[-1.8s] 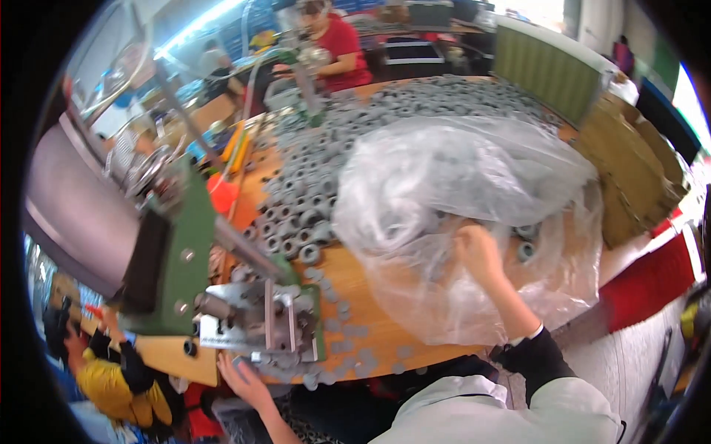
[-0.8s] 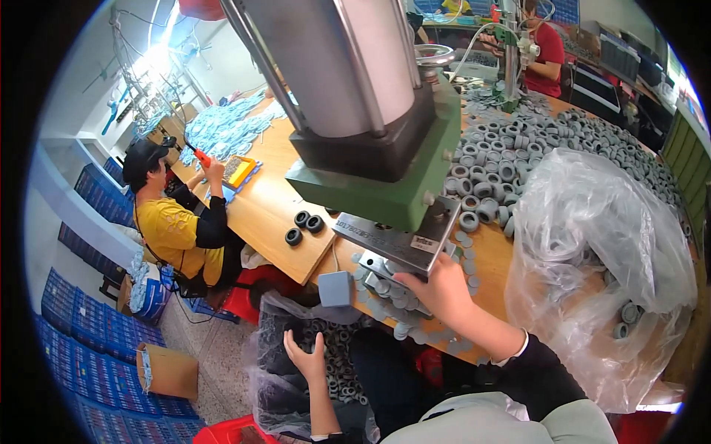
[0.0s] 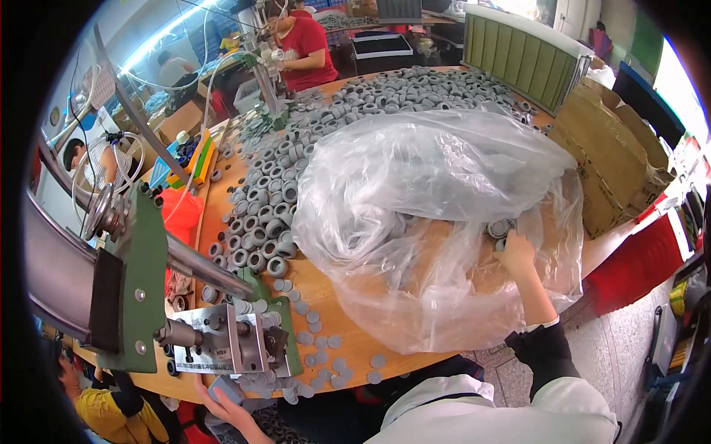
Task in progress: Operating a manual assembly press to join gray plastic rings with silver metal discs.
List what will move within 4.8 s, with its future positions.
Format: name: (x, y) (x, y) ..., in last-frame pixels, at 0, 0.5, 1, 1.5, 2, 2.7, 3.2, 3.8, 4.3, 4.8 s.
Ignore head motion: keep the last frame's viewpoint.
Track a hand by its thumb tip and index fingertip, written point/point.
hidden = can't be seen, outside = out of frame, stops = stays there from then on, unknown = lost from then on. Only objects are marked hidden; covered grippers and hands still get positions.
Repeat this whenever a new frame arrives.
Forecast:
gray switch box with cable: (226, 390) (226, 390) (226, 390) (228, 390) (228, 394) (218, 415) hidden hidden hidden outside
gray plastic ring: (502, 245) (490, 220) (255, 353) (253, 349) (256, 335) (233, 345) hidden hidden hidden hidden
gray plastic ring: hidden hidden hidden hidden (463, 262) (509, 210) (226, 369) (219, 362) stops
left hand: (213, 385)/(197, 374) (221, 339)/(209, 335) (242, 430)/(223, 438) (229, 381)/(218, 378) (227, 375)/(218, 370) (240, 339)/(220, 331) (234, 416)/(219, 426) (259, 413)/(246, 411) (261, 406)/(269, 409) outside
right hand: (492, 250)/(507, 236) (481, 235)/(490, 207) (251, 373)/(238, 337) (241, 366)/(231, 336) (367, 290)/(354, 265) (508, 208)/(513, 199) (255, 372)/(242, 343) (255, 359)/(243, 334) (345, 336)/(335, 319) outside/(237, 437)

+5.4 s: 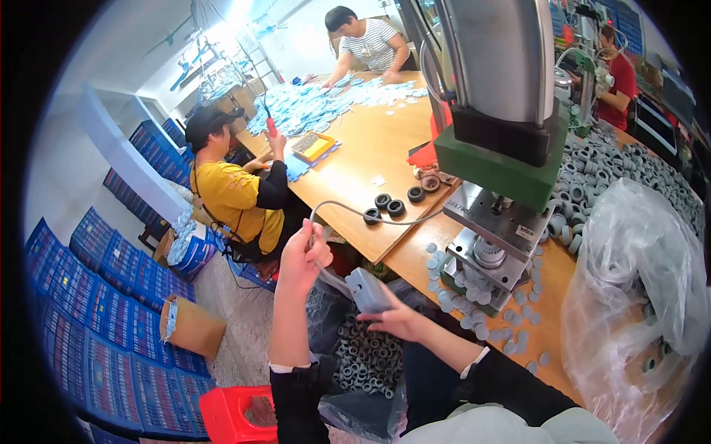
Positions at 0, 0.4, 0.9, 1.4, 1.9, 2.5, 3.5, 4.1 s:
gray switch box with cable: (368, 293) (389, 294) (398, 276) (413, 256) (423, 256) stops
gray plastic ring: hidden hidden hidden hidden (645, 360) (586, 305) hidden hidden
left hand: (304, 220)/(319, 233) (318, 257)/(321, 256) (406, 267)/(383, 248) (424, 254)/(419, 248) (432, 258)/(417, 234) (491, 251)/(475, 235) (407, 263)/(402, 251) (476, 248)/(465, 232)
right hand: (385, 314)/(372, 279) (391, 304)/(395, 284) (398, 321)/(405, 289) (568, 360)/(564, 342) (637, 364)/(650, 359) (575, 324)/(593, 290) (613, 313)/(616, 308) (641, 322)/(653, 310)

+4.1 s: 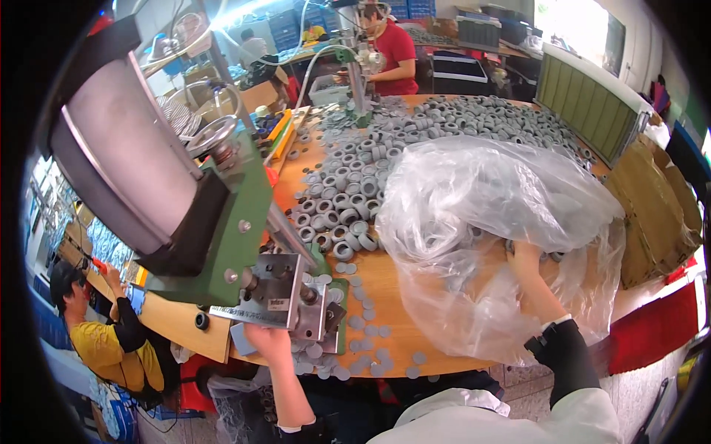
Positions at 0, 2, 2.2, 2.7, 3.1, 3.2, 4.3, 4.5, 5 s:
gray plastic ring: (512, 246) hidden hidden (264, 414) hidden hidden hidden hidden hidden
gray plastic ring: hidden hidden (501, 237) (372, 317) (285, 325) (285, 324) hidden hidden (246, 401)
gray plastic ring: hidden hidden hidden hidden hidden hidden (539, 258) (542, 262) (338, 324)
left hand: (280, 306)/(264, 298) (277, 302)/(259, 294) (284, 306)/(268, 301) (268, 408)/(253, 411) (264, 340)/(253, 330) (266, 335)/(253, 324) (260, 302)/(244, 296) (280, 316)/(265, 310) (254, 393)/(235, 398)
right hand: (514, 248)/(519, 231) (502, 222)/(504, 204) (501, 238)/(506, 211) (389, 333)/(374, 313) (291, 325)/(294, 293) (288, 326)/(290, 291) (528, 258)/(543, 243) (537, 266)/(553, 248) (337, 345)/(334, 307)

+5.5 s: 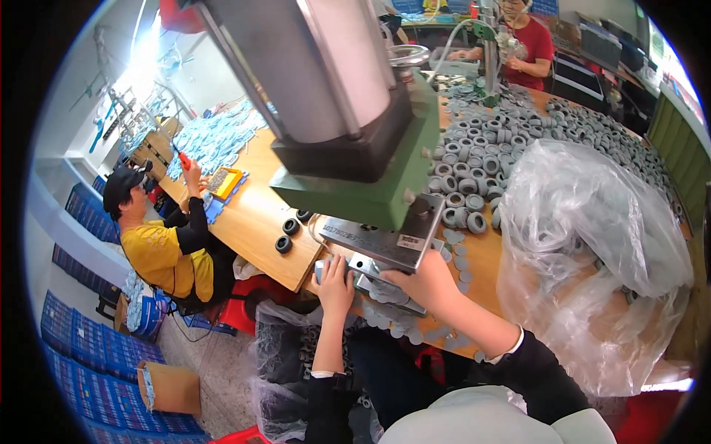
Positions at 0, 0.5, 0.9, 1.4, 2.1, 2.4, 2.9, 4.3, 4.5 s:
gray plastic ring: (388, 272) (367, 294) (351, 312) (330, 333) hidden hidden hidden hidden hidden
gray plastic ring: hidden hidden hidden (418, 278) (400, 275) (392, 273) (381, 271) hidden hidden
gray plastic ring: hidden hidden hidden hidden hidden hidden (500, 289) hidden (366, 272)
gray plastic ring: hidden hidden hidden hidden hidden hidden hidden (571, 265) (514, 276)
left hand: (349, 275)/(341, 259) (349, 276)/(331, 259) (374, 255)/(362, 245) (310, 328)/(285, 327) (334, 281)/(327, 266) (366, 277)/(347, 258) (396, 266)/(371, 255) (391, 248)/(372, 239) (380, 265)/(358, 257)
right hand: (387, 280)/(394, 259) (608, 279)/(618, 267) (594, 249)/(607, 238) (422, 301)/(431, 264) (516, 274)/(520, 265) (593, 271)/(610, 258) (499, 306)/(507, 277) (560, 280)/(571, 254) (502, 296)/(514, 259)

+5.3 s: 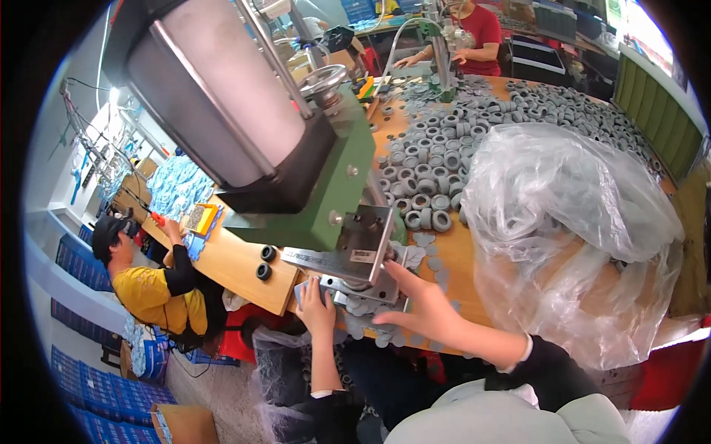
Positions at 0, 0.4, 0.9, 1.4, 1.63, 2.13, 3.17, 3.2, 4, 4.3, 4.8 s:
gray plastic ring: (358, 285) (350, 288) (341, 291) hidden hidden hidden hidden hidden hidden hidden hidden
gray plastic ring: (441, 221) (442, 216) (415, 272) (365, 285) (360, 285) (350, 283) hidden hidden hidden hidden hidden
gray plastic ring: hidden hidden hidden hidden hidden (459, 226) (357, 285) (357, 285) (346, 280) hidden hidden
gray plastic ring: hidden hidden hidden hidden hidden hidden hidden hidden (453, 250) (367, 282) (358, 286)
left hand: (326, 292)/(315, 278) (332, 293)/(314, 277) (359, 287)/(332, 278) (315, 298)/(301, 287) (315, 289)/(311, 282) (369, 275)/(343, 257) (320, 292)/(314, 280) (319, 292)/(314, 280) (359, 273)/(338, 269) (306, 343)/(275, 351) (314, 298)/(308, 288)
right hand: (386, 304)/(392, 270) (444, 229)/(437, 212) (410, 291)/(413, 253) (365, 285)/(370, 265) (446, 229)/(454, 211) (456, 238)/(459, 213) (421, 244)/(423, 235) (435, 228)/(437, 218) (439, 264)/(434, 238) (359, 299)/(366, 265) (418, 260)/(421, 241)

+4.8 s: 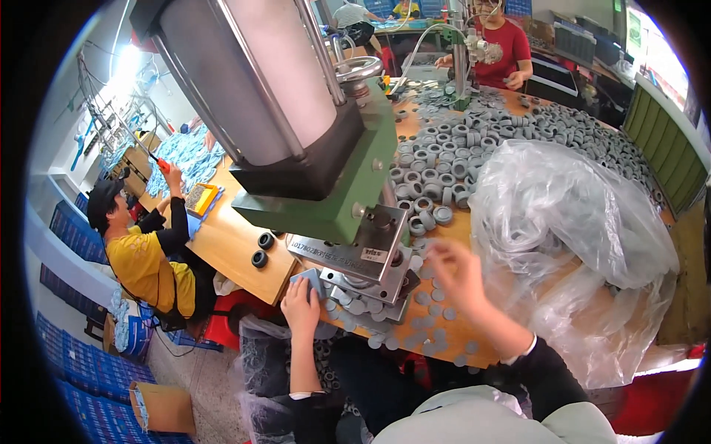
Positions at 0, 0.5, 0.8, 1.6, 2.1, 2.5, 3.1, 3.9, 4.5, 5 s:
gray plastic ring: hidden (448, 219) (437, 259) (366, 276) (368, 277) (364, 272) hidden hidden hidden hidden
gray plastic ring: hidden hidden hidden hidden (465, 238) (408, 279) (361, 281) (357, 277) hidden hidden
gray plastic ring: hidden hidden (449, 213) (449, 213) (449, 213) (449, 213) (449, 213) (439, 265) (365, 277) hidden
left hand: (315, 288)/(309, 278) (372, 272)/(351, 250) (372, 269)/(350, 258) (323, 282)/(315, 270) (385, 265)/(360, 249) (378, 269)/(354, 260) (322, 282)/(311, 269) (378, 263)/(357, 255) (329, 285)/(317, 272) (350, 288)/(327, 267)
right hand: (425, 263)/(431, 244) (451, 233)/(453, 211) (434, 279)/(440, 237) (436, 246)/(444, 229) (449, 247)/(461, 226) (406, 298)/(413, 259) (412, 272)/(419, 255) (433, 286)/(441, 248) (389, 294)/(405, 262) (453, 228)/(453, 210)

